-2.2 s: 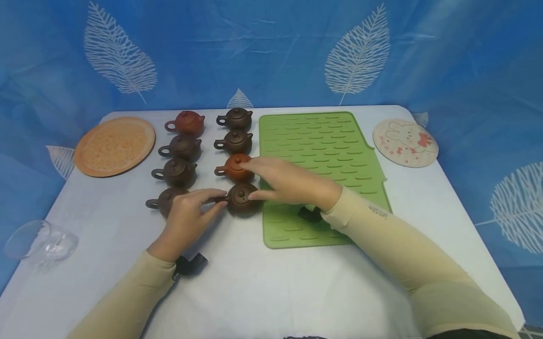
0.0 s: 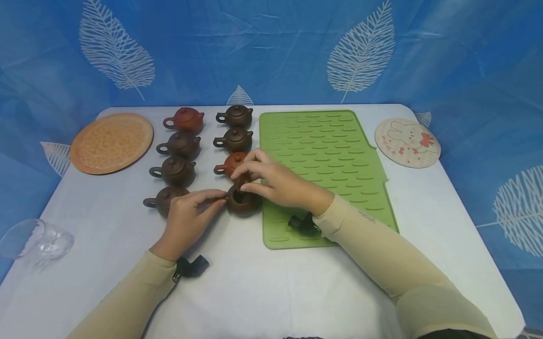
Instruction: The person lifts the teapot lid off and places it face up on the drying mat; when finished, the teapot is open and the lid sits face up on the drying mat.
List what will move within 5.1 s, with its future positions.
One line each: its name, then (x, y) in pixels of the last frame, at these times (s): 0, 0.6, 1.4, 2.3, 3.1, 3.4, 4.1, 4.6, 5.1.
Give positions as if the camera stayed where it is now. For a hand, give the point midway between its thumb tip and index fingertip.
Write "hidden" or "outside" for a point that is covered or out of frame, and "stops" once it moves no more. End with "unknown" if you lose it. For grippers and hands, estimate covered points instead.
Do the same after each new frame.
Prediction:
brown clay teapot lid: (243, 181) (273, 168) (355, 152) (362, 155) stops
left hand: (225, 197) (225, 198) (226, 198) (225, 198) (225, 198) (225, 198) (227, 199) (219, 187) (220, 165)
right hand: (238, 184) (274, 172) (355, 156) (361, 154) (362, 154) (363, 154) (366, 149) (354, 147) (300, 148)

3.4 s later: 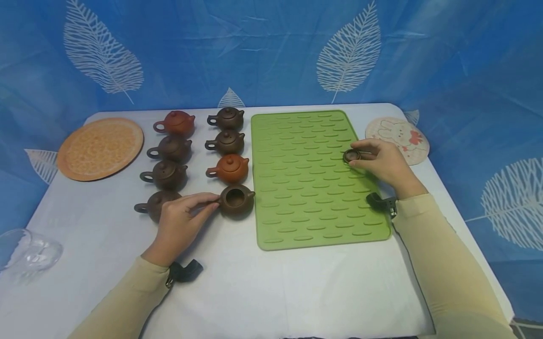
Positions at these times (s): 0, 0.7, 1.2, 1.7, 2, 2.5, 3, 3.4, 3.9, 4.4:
orange clay teapot lid: (232, 165) (232, 165) (232, 165) (232, 165) (232, 165) (230, 164) (230, 164) (230, 164) (234, 156) (266, 144)
left hand: (217, 201) (219, 202) (211, 190) (212, 168) stops
right hand: (354, 153) (357, 148) (345, 146) (291, 148) (251, 158) (227, 163) (227, 163) (226, 162) (235, 151) (268, 146)

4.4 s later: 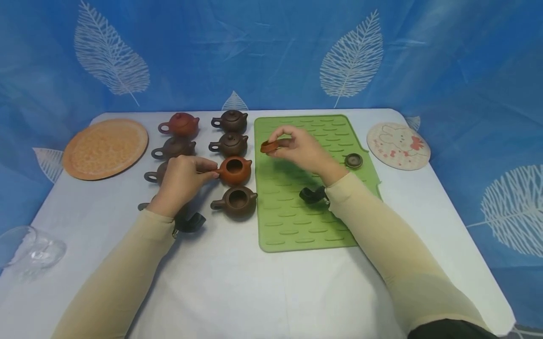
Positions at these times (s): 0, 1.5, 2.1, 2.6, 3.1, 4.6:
orange clay teapot lid: (269, 147) (349, 175) (349, 176) (348, 178) (349, 178) hidden
left hand: (217, 171) (217, 171) (217, 172) (217, 172) (217, 172) (209, 141)
right hand: (271, 149) (347, 177) (347, 179) (349, 178) (353, 176) (265, 141)

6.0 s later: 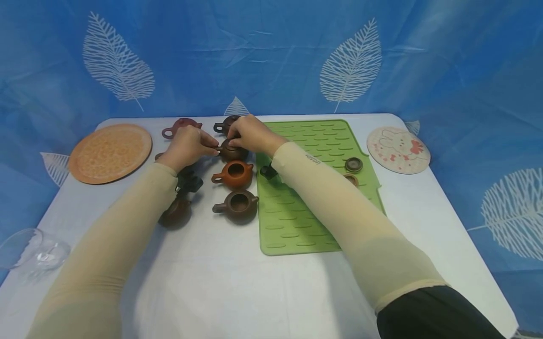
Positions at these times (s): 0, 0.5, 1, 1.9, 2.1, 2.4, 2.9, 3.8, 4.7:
dark brown clay teapot lid: (232, 145) (234, 141) (234, 129) (295, 123) (313, 121) (329, 128) (339, 142) (339, 155) (339, 156)
right hand: (228, 142) (230, 138) (234, 127) (290, 125) (308, 123) (327, 129) (338, 143) (336, 158) (336, 157)

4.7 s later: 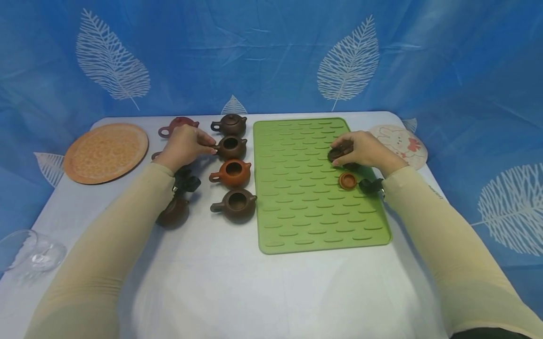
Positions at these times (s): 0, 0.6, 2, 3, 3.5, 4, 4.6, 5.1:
dark brown clay teapot lid: (232, 120) (232, 120) (232, 120) (232, 121) (234, 116) (250, 108) (275, 109) (303, 106)
left hand: (215, 149) (212, 146) (218, 123) stops
right hand: (334, 155) (335, 151) (236, 114) (229, 116) (233, 110) (249, 101) (271, 113) (299, 106)

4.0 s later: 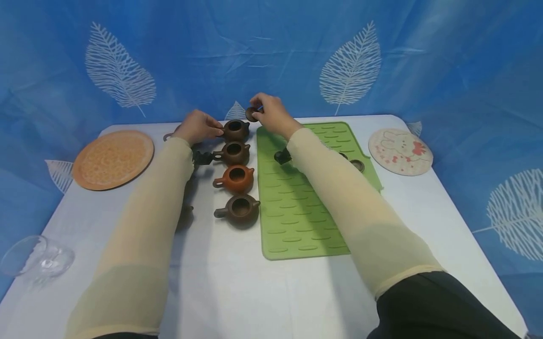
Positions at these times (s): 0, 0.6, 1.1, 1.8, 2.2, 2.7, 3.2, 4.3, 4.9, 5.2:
dark brown clay teapot lid: (253, 114) (277, 115) (305, 111) (329, 120) (330, 133) (326, 152) (332, 172) (334, 177) stops
right hand: (252, 107) (273, 118) (301, 111) (327, 122) (329, 135) (327, 154) (332, 172) (336, 178) (337, 175) (338, 173)

